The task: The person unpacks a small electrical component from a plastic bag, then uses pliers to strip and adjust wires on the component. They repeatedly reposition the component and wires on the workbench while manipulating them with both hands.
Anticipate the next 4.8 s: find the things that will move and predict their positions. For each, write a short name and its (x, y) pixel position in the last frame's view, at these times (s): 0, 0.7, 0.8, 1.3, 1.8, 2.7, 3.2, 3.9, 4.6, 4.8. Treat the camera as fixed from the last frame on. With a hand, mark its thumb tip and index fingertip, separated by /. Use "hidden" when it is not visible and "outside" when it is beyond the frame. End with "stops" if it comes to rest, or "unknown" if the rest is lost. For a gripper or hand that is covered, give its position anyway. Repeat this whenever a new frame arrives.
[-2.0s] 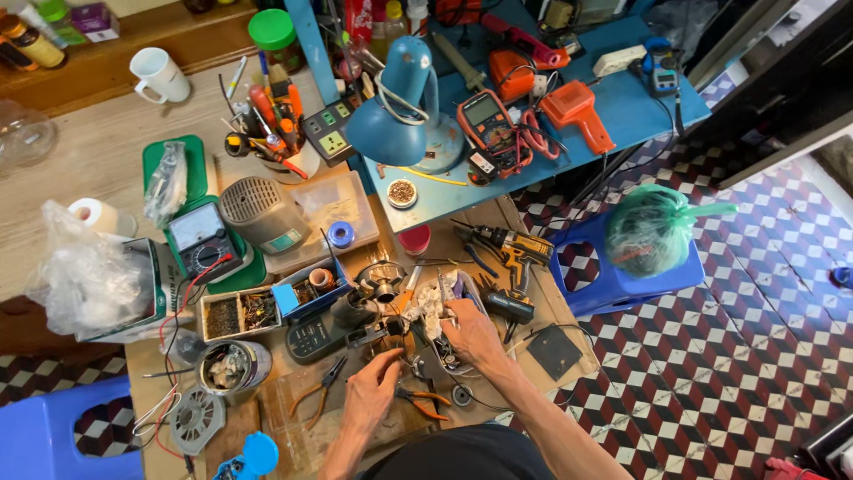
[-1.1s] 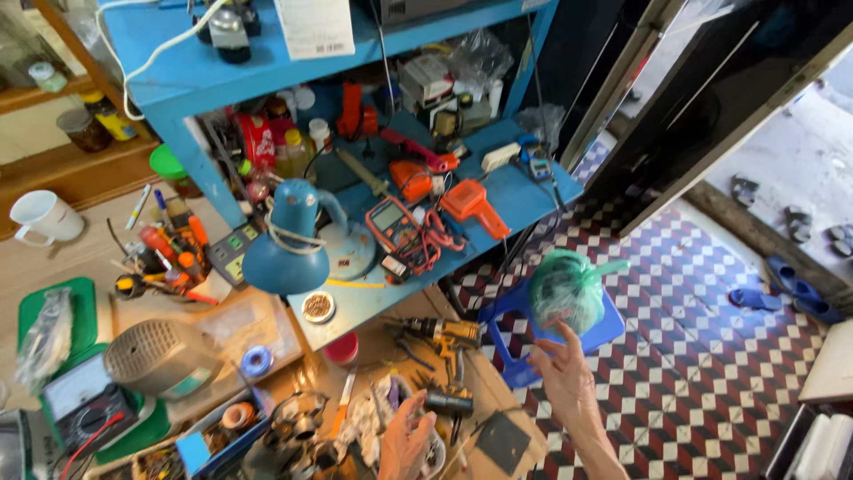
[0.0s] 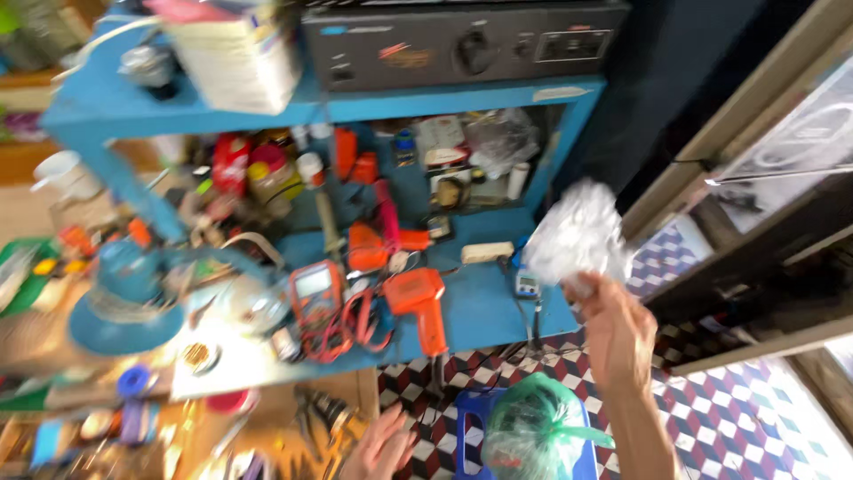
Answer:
clear plastic bag: (578, 240) outside outside outside outside outside outside outside outside outside
left hand: (399, 421)/(396, 400) outside outside outside outside outside outside outside outside outside
right hand: (611, 285)/(586, 277) outside outside outside outside outside outside outside outside outside

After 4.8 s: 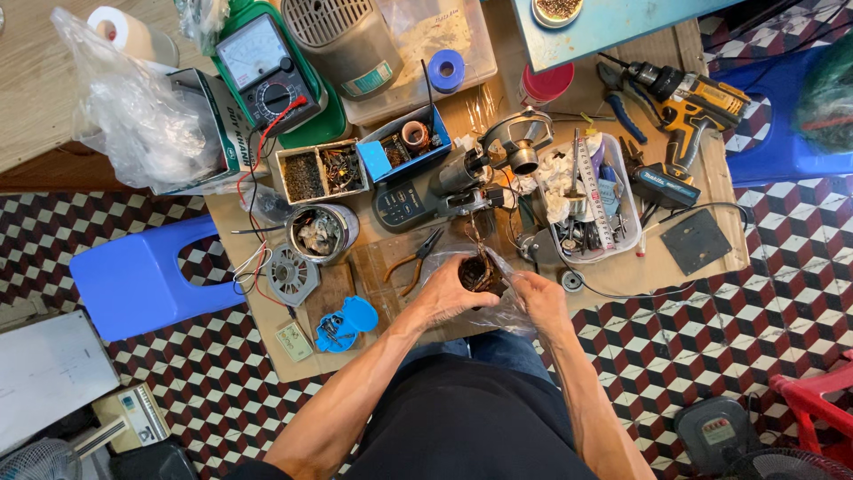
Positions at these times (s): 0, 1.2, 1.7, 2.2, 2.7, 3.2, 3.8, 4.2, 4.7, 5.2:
clear plastic bag: (485, 291) (477, 260) (470, 260) (473, 271) (480, 257) (494, 265) (471, 246) (480, 266) (487, 267) (480, 261)
copper-wound motor stator with wires: (478, 275) (469, 271) (460, 269) (465, 281) (471, 275) (480, 263) (475, 264) (472, 264) hidden hidden
left hand: (494, 304)/(479, 263) (479, 293)/(461, 251) (439, 279)/(416, 268) (451, 276)/(449, 272) (480, 291)/(484, 252) (477, 242)/(482, 237) (504, 282)/(512, 263) (480, 230)/(492, 262) (502, 242)/(505, 261) (462, 282)/(478, 275)
right hand: (516, 278)/(509, 276) (525, 230)/(515, 228) (509, 251)/(505, 234) (489, 273)/(488, 253) (493, 267)/(497, 266) (520, 285)/(519, 270) (481, 273)/(480, 261) (493, 258)/(496, 249) (478, 283)/(482, 281) (498, 245)/(488, 250)

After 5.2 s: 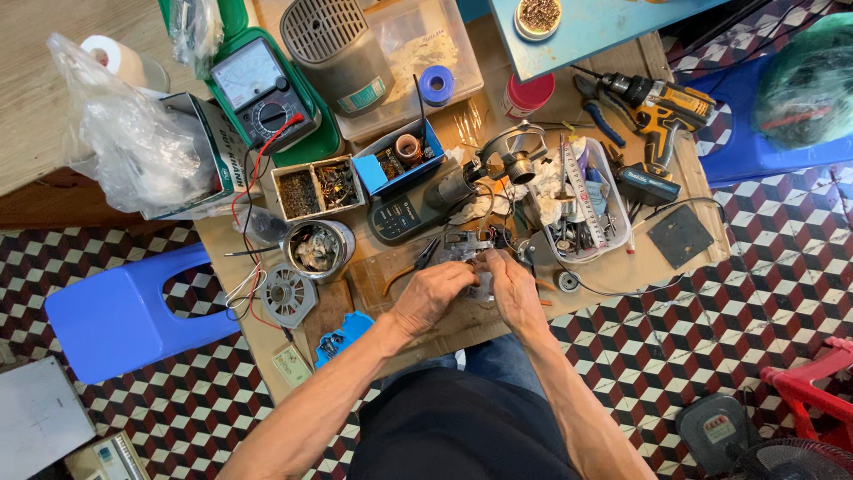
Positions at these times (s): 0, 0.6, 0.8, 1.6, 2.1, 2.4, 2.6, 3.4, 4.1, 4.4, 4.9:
left hand: (458, 288)/(474, 280) (474, 277)/(472, 259) (471, 273)/(471, 257) (473, 285)/(473, 262) (431, 283)/(427, 281) (425, 288)/(420, 287) (436, 279)/(429, 279) (477, 283)/(483, 278) (473, 284)/(481, 274) (468, 280)/(476, 271) (472, 264)/(466, 252)
right hand: (491, 250)/(480, 256) (480, 265)/(478, 253) (480, 271)/(479, 257) (496, 284)/(493, 271) (521, 258)/(520, 253) (525, 255)/(525, 249) (526, 260)/(526, 255) (492, 264)/(481, 264) (488, 274)/(492, 272) (487, 262)/(481, 252) (489, 262)/(481, 254)

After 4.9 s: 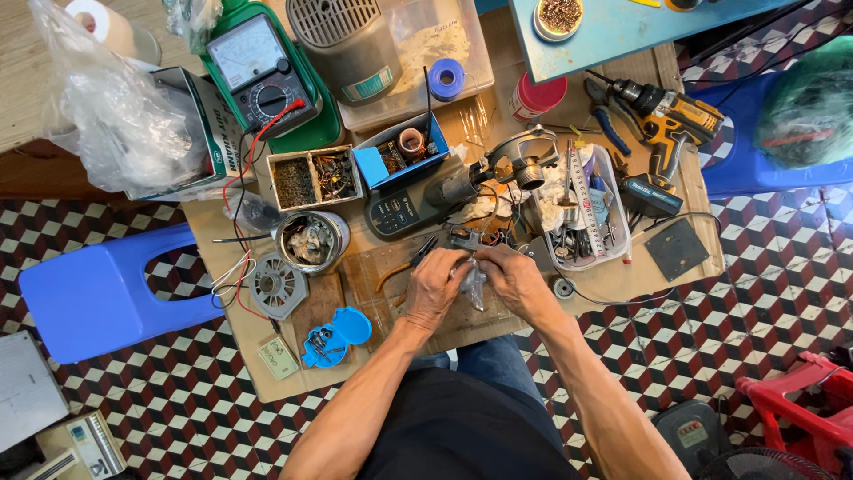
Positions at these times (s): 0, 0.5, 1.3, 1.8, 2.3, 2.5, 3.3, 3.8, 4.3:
clear plastic bag: (473, 280) (469, 272) (465, 261) (471, 257) (462, 258) (457, 260) (455, 263) (469, 268) (462, 263)
copper-wound motor stator with wires: hidden (469, 268) (465, 255) (463, 254) (461, 253) (456, 254) (456, 260) (469, 262) (460, 258)
gray fan base with neck: (420, 201) (420, 201) (420, 193) (420, 203) (380, 254) (368, 292) (383, 316) (364, 277) (357, 274)
left hand: (469, 266)/(464, 253) (453, 278)/(448, 274) (457, 204)/(438, 160) (474, 207)/(468, 165) (442, 232)/(426, 202) (417, 249)/(395, 226) (403, 282)/(376, 272) (443, 250)/(445, 209) (442, 237)/(458, 216)
right hand: (486, 264)/(478, 255) (489, 264)/(493, 258) (502, 214)/(509, 203) (468, 261)/(488, 222) (470, 261)/(484, 225) (472, 265)/(484, 229) (472, 279)/(473, 259) (496, 266)/(510, 243) (499, 269)/(502, 246)

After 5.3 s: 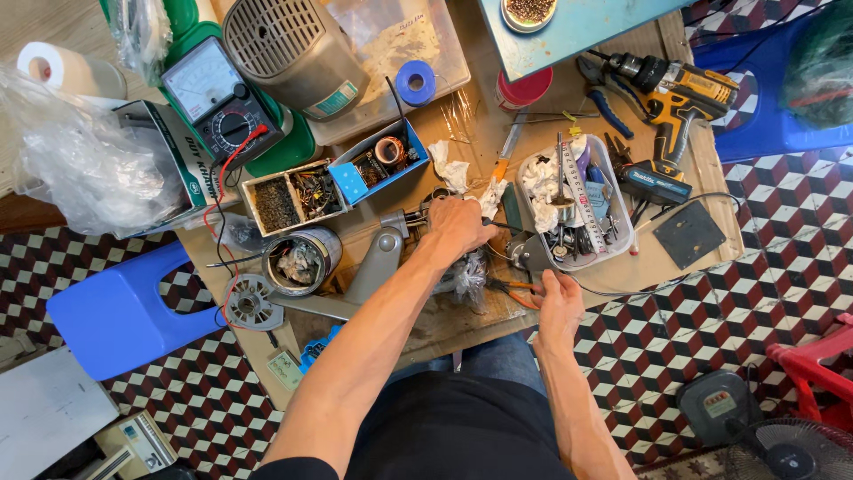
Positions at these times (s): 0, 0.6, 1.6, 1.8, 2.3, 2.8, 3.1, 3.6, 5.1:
small dark plastic cover: (532, 255) (514, 254) (292, 278) (285, 248) (302, 237) (343, 219) (335, 226) (342, 215) hidden
round tin can of scraps: (300, 261) (300, 261) (300, 261) (300, 261) (300, 261) (333, 225) (327, 236) stops
left hand: (495, 231)/(470, 225) (475, 224)/(461, 194) (313, 286)/(290, 263) (304, 258)/(274, 232) (279, 238)/(263, 229) (316, 211)/(314, 198) (324, 232)/(305, 215) (354, 234)/(327, 213) (400, 193)/(396, 188)
right hand: (547, 271)/(548, 270) (520, 257)/(538, 261) (413, 316)/(408, 273) (480, 292)/(490, 256) (485, 303)/(494, 271) (493, 302)/(503, 270) (500, 307)/(511, 280) (501, 313)/(512, 289) (503, 310)/(515, 287)

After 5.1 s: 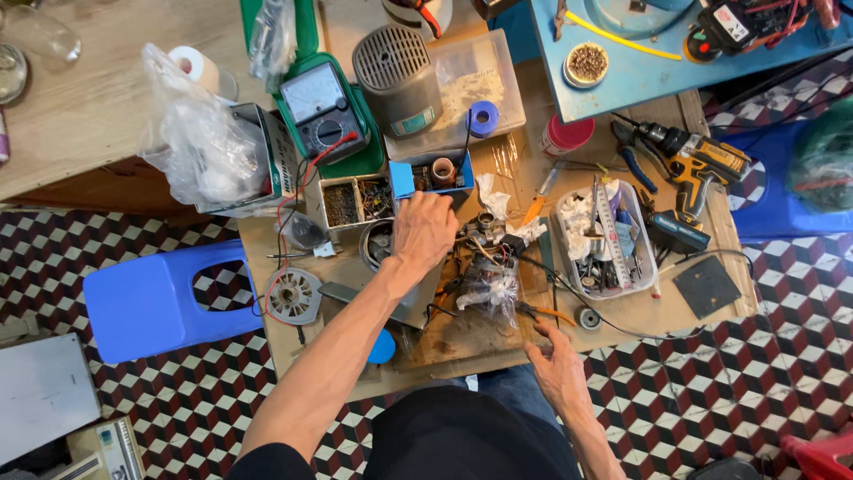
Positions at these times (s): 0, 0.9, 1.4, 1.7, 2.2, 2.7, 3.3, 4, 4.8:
clear plastic bag: (489, 288) (496, 296) (485, 287) (485, 287) (493, 291) (489, 301) (481, 317) (485, 309) (488, 306)
copper-wound motor stator with wires: (489, 283) (492, 290) (485, 282) (485, 282) (491, 285) (488, 290) (479, 305) (483, 302) (486, 300)
left hand: (450, 221)/(445, 217) (478, 280)/(481, 255) (408, 266)/(361, 232) (415, 260)/(364, 217) (483, 281)/(459, 258) (494, 274)/(466, 262) (469, 300)/(465, 278) (499, 315)/(457, 269) (502, 313)/(470, 278)
right hand: (530, 344)/(541, 325) (512, 285)/(512, 280) (504, 301)/(532, 281) (534, 315)/(551, 299) (513, 253)/(498, 260) (507, 270)/(497, 276) (495, 296)/(485, 290) (499, 294)/(503, 279) (506, 278)/(512, 269)

